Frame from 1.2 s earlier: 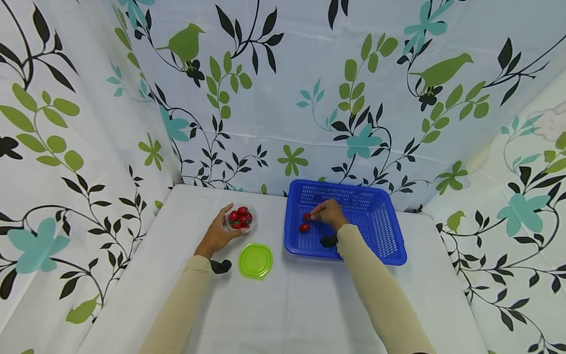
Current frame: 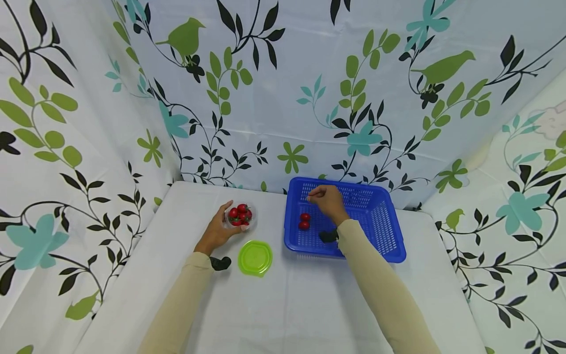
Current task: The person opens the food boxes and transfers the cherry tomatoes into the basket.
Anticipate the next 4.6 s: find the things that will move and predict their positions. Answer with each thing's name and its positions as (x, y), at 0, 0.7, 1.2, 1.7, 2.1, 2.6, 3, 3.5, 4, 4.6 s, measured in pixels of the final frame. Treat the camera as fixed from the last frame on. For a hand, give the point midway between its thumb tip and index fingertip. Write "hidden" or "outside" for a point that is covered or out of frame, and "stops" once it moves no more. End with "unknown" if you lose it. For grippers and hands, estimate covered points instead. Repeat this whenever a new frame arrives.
right hand: (304, 197) (280, 189) (266, 193) (253, 198) (247, 201) (247, 205) (244, 208) (242, 210) stops

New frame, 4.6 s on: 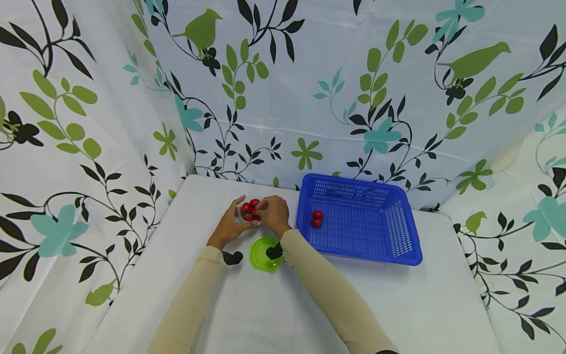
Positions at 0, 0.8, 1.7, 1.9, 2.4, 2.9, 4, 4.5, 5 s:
small dark cherry tomato with stem: (254, 211) (257, 208) (266, 200) (271, 198) (281, 194) (294, 191) (314, 194) (318, 199) (323, 203)
right hand: (252, 209) (255, 204) (264, 194) (267, 193) (278, 188) (291, 185) (312, 190) (317, 194) (321, 199)

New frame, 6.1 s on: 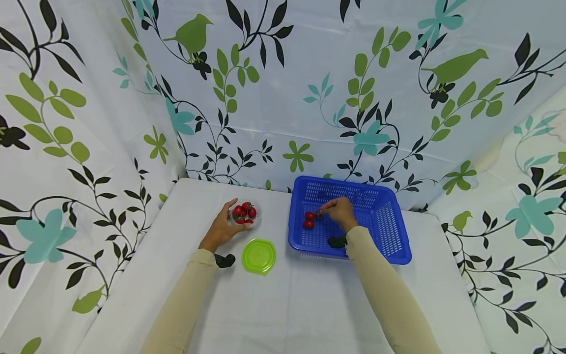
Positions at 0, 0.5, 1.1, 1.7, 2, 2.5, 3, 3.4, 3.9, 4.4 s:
right hand: (317, 211) (317, 212) (311, 201) (286, 190) (275, 191) (259, 197) (248, 204) (244, 209) (242, 214) (240, 215)

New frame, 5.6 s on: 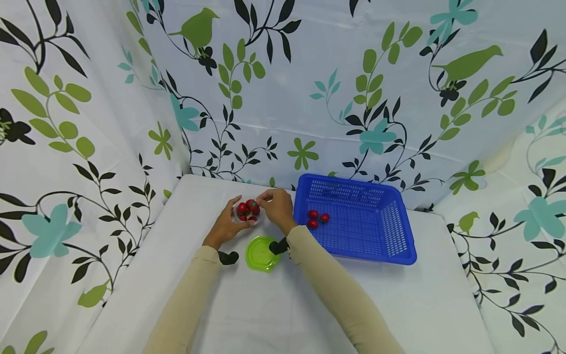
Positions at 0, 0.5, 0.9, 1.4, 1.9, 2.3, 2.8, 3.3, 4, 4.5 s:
dark red cherry tomato with stem: (255, 207) (261, 200) (268, 197) (279, 196) (292, 197) (300, 196) (310, 198) (319, 200) (325, 205) (324, 210)
right hand: (253, 200) (261, 194) (266, 191) (277, 192) (292, 192) (301, 193) (311, 195) (319, 198) (325, 202) (324, 205)

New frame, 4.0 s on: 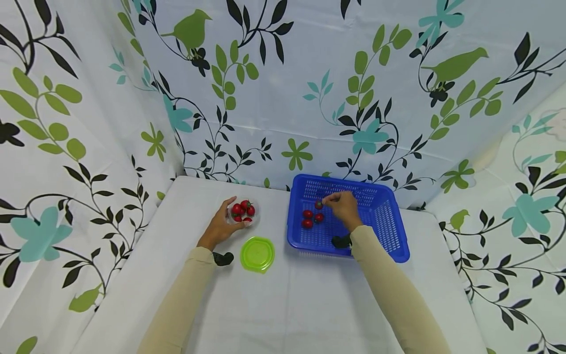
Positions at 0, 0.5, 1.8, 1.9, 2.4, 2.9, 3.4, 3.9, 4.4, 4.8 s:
right hand: (319, 202) (319, 205) (301, 193) (297, 192) (279, 190) (260, 193) (250, 197) (246, 198) (245, 201) (242, 203)

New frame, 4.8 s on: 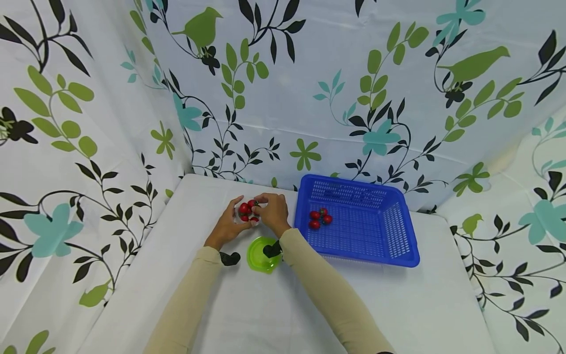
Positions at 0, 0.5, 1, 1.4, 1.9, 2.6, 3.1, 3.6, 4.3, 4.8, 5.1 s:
oval red cherry tomato: (244, 208) (244, 208) (244, 208) (243, 211) (244, 207) (251, 200) (259, 196) (268, 191) (288, 192) (310, 193) (319, 195)
right hand: (250, 203) (249, 204) (245, 204) (241, 203) (240, 206) (247, 199) (254, 194) (262, 191) (282, 192) (304, 194) (314, 195)

